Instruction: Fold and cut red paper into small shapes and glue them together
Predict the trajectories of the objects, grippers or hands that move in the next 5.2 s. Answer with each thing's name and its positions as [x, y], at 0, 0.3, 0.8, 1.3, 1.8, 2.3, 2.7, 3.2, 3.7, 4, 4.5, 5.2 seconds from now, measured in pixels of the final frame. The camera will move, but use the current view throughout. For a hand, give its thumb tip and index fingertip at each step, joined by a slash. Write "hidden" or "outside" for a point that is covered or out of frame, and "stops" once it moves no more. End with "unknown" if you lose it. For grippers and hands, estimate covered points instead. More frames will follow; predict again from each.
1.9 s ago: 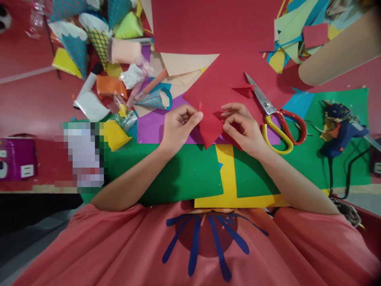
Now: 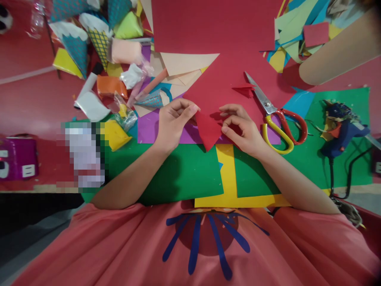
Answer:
red paper square: [208, 130] [208, 130] [218, 117] [217, 118] [219, 115] [221, 114] [222, 113] [224, 111] [227, 108] [226, 108] [225, 107] [218, 116]
left hand: [198, 104]/[196, 111] [197, 102]/[191, 114] [218, 122]/[206, 134] [219, 120]/[208, 136] [221, 123]/[209, 138] [223, 128]/[210, 139] [223, 126]/[210, 139] [224, 130]/[212, 140] [225, 132]/[213, 141] [222, 132]/[213, 141] [223, 133]/[212, 141] [213, 125]/[211, 122]
right hand: [221, 127]/[224, 133] [221, 128]/[224, 133] [230, 116]/[233, 125] [229, 118]/[233, 126] [231, 114]/[236, 124] [234, 111]/[238, 121] [235, 112]/[238, 121] [238, 109]/[241, 120] [240, 107]/[244, 118] [239, 106]/[244, 118] [239, 108]/[244, 118] [231, 115]/[234, 124]

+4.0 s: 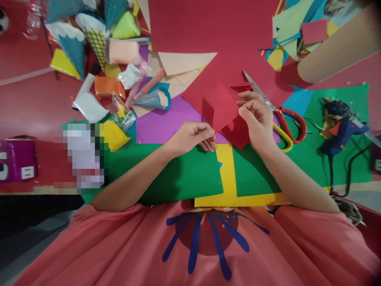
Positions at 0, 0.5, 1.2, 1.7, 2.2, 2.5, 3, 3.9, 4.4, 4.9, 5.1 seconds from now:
red paper square: [224, 107] [224, 107] [217, 115] [215, 121] [216, 125] [218, 120] [219, 117] [212, 112] [213, 115] [217, 113] [222, 109]
left hand: [221, 131]/[212, 140] [221, 132]/[211, 140] [211, 124]/[210, 121] [212, 130]/[212, 105] [217, 142]/[218, 106] [219, 148]/[218, 100] [220, 143]/[214, 103] [201, 109]/[206, 102] [204, 119]/[202, 103] [196, 111]/[195, 87] [206, 124]/[203, 98]
right hand: [237, 105]/[242, 118] [238, 107]/[242, 117] [230, 114]/[233, 123] [228, 118]/[231, 125] [222, 123]/[228, 132] [225, 119]/[230, 126] [226, 116]/[234, 126] [222, 122]/[234, 132] [230, 117]/[226, 108] [223, 127]/[223, 120] [228, 121]/[229, 116]

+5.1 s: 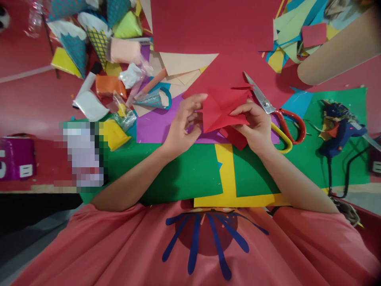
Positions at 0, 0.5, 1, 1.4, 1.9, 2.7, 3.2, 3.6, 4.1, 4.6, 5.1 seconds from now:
red paper square: [223, 110] [218, 115] [218, 118] [216, 124] [217, 128] [214, 128] [215, 129] [216, 134] [216, 141] [217, 126] [216, 127]
left hand: [206, 125]/[204, 98] [211, 125]/[207, 124] [212, 126]/[203, 101] [209, 123]/[210, 113] [209, 128]/[213, 118] [210, 122]/[212, 117] [211, 121]/[211, 119] [211, 127]/[213, 120] [213, 125]/[212, 115] [219, 126]/[205, 129] [216, 123]/[203, 127]
right hand: [229, 122]/[230, 117] [223, 126]/[226, 125] [221, 126]/[223, 126] [217, 132]/[233, 128] [218, 127]/[221, 124] [219, 127]/[221, 125] [218, 128]/[220, 125] [217, 129]/[218, 134] [217, 135]/[221, 139] [221, 125]/[226, 131] [219, 127]/[225, 133]

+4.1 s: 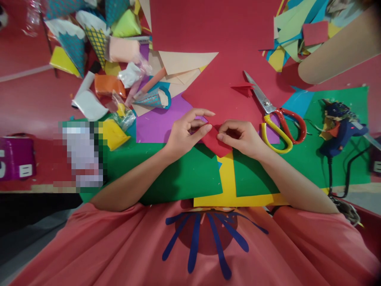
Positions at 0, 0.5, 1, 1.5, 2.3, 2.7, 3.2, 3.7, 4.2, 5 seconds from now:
red paper square: [215, 141] [217, 126] [216, 127] [214, 128] [213, 131] [217, 125] [218, 125] [220, 123] [220, 120] [214, 110]
left hand: [213, 125]/[211, 114] [218, 126]/[204, 129] [216, 122]/[203, 127] [212, 117]/[201, 125] [207, 116]/[198, 122] [215, 126]/[205, 135] [216, 126]/[203, 138] [222, 127]/[209, 139] [221, 126]/[210, 141] [218, 123]/[207, 134]
right hand: [216, 135]/[221, 139] [221, 125]/[226, 131] [218, 127]/[225, 132] [217, 128]/[224, 134] [216, 131]/[224, 137] [220, 123]/[227, 130] [222, 123]/[229, 130] [224, 119]/[231, 127] [225, 119]/[231, 126] [220, 125]/[226, 134]

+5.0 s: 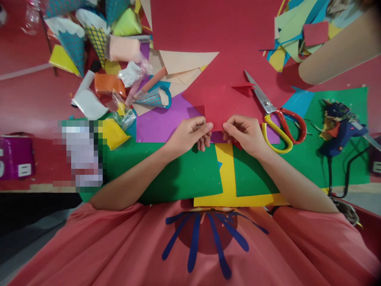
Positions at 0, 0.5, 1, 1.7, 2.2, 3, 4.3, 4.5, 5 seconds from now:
red paper square: [215, 110] [212, 117] [202, 106] [206, 110] [217, 122] [218, 123] [220, 123] [221, 130] [227, 131]
left hand: [219, 123]/[207, 134] [207, 123]/[201, 131] [194, 109]/[188, 123] [199, 112]/[193, 126] [212, 124]/[203, 134] [214, 125]/[204, 136] [215, 123]/[204, 135] [216, 128]/[205, 137] [222, 144]/[217, 134]
right hand: [221, 124]/[226, 134] [215, 134]/[225, 142] [242, 98]/[230, 116] [249, 93]/[233, 114] [250, 97]/[231, 110] [250, 97]/[238, 113] [231, 113]/[229, 124] [228, 115]/[229, 123] [216, 132]/[231, 139]

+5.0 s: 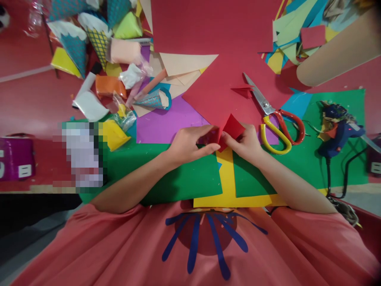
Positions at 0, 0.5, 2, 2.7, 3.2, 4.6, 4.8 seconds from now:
red paper square: [226, 132] [221, 117] [217, 113] [216, 119] [216, 128] [216, 133] [215, 133]
left hand: [222, 145]/[216, 135] [209, 127]/[207, 135] [212, 128]/[211, 117] [213, 131]/[207, 100] [213, 128]/[212, 118] [212, 128]/[212, 125] [212, 128]/[211, 127]
right hand: [216, 133]/[230, 140] [227, 118]/[224, 118] [224, 127]/[221, 119] [219, 128]/[224, 134] [218, 128]/[223, 117] [217, 129]/[221, 131] [217, 129]/[220, 131]

